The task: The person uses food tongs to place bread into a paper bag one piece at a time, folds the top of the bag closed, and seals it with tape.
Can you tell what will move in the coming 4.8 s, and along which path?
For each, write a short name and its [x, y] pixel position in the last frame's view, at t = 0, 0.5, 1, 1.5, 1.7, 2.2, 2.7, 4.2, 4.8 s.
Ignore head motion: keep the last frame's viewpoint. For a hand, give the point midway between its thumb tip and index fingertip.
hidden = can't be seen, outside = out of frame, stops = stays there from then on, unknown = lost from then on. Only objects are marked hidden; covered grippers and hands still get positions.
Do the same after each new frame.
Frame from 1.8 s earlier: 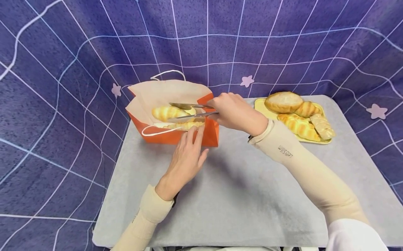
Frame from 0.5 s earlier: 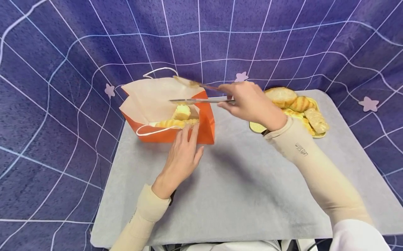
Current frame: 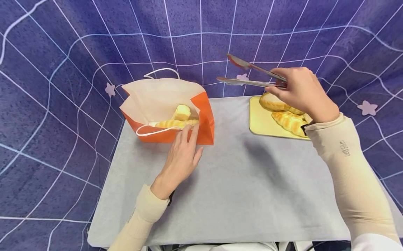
metal food tongs: [256, 75] [292, 93] [298, 100] [297, 100] [297, 101] [294, 104] [296, 105] [289, 105] [292, 104]
right hand: [265, 86] [295, 99] [305, 102] [308, 105] [307, 105] [305, 110] [308, 112] [298, 110] [301, 111]

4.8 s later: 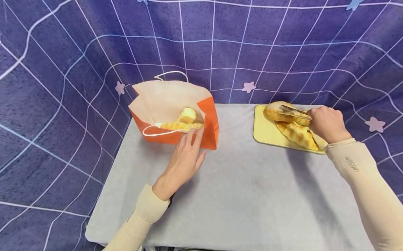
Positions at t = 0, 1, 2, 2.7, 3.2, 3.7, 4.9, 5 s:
metal food tongs: [298, 114] [303, 115] [299, 117] [292, 106] [258, 102] [206, 104] [197, 110] [198, 108]
oval crusty loaf: [281, 112] [281, 112] [280, 113] [262, 95] [223, 92] [180, 99] [160, 117] [160, 117]
right hand: [307, 121] [312, 119] [310, 127] [308, 120] [282, 118] [230, 113] [213, 113] [214, 113]

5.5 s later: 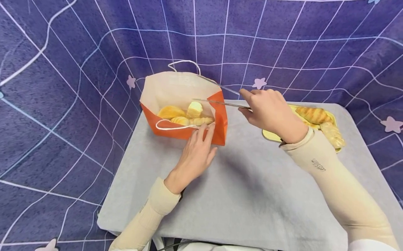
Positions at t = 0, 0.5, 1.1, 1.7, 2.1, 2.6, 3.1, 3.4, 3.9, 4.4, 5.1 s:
metal food tongs: [224, 96] [275, 90] [311, 107] [327, 131] [326, 135] [321, 138] [317, 137] [318, 135] [310, 127] [300, 121] [278, 100]
large flat yellow croissant: [309, 132] [309, 132] [309, 132] [309, 132] [309, 132] [309, 132] [305, 129] [301, 128] [290, 120] [275, 108] [243, 80]
right hand: [240, 104] [287, 103] [323, 121] [334, 141] [334, 146] [329, 148] [326, 147] [324, 147] [312, 140] [306, 135] [285, 116]

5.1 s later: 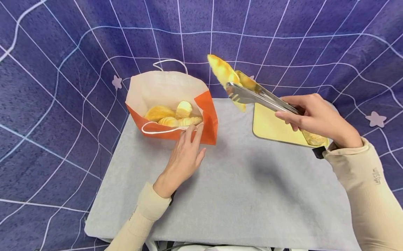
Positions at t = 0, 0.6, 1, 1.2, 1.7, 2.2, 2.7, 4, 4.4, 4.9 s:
metal food tongs: [264, 98] [205, 90] [193, 97] [198, 100] [201, 101] [226, 96] [286, 98] [335, 137] [326, 138] [326, 139]
large flat yellow croissant: [227, 79] [166, 72] [160, 86] [166, 93] [173, 103] [174, 114] stops
right hand: [271, 115] [219, 106] [203, 108] [204, 110] [210, 112] [236, 111] [289, 113] [336, 150] [329, 152] [329, 152]

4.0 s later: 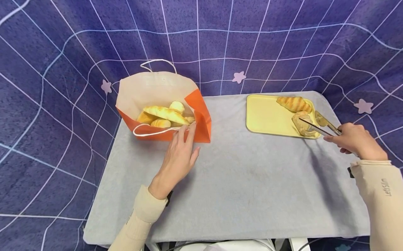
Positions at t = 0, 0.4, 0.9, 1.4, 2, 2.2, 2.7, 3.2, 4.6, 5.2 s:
metal food tongs: [324, 128] [316, 129] [316, 130] [313, 129] [295, 111] [282, 106] [229, 87] [186, 89] [195, 91] [264, 80]
pale chunky pastry: [305, 124] [305, 124] [301, 123] [296, 123] [273, 100] [255, 92] [196, 75] [158, 82] [183, 105] [183, 105]
right hand: [325, 140] [320, 143] [320, 143] [316, 142] [300, 125] [288, 119] [239, 101] [198, 101] [203, 98] [268, 95]

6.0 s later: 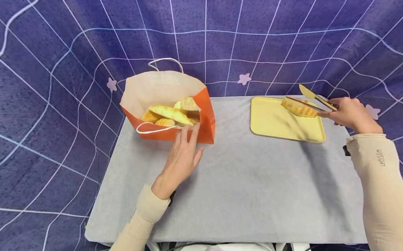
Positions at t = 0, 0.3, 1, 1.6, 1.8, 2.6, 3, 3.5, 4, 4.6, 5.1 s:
metal food tongs: [316, 102] [317, 107] [318, 110] [319, 106] [317, 106] [308, 110] [296, 98] [272, 84] [213, 77] [191, 87] [194, 90]
golden brown striped croissant: [300, 107] [300, 107] [300, 107] [295, 105] [295, 105] [288, 108] [272, 93] [235, 77] [171, 75] [160, 90] [173, 108]
right hand: [315, 111] [319, 113] [324, 115] [323, 109] [321, 109] [311, 115] [301, 105] [277, 96] [224, 87] [198, 91] [201, 95]

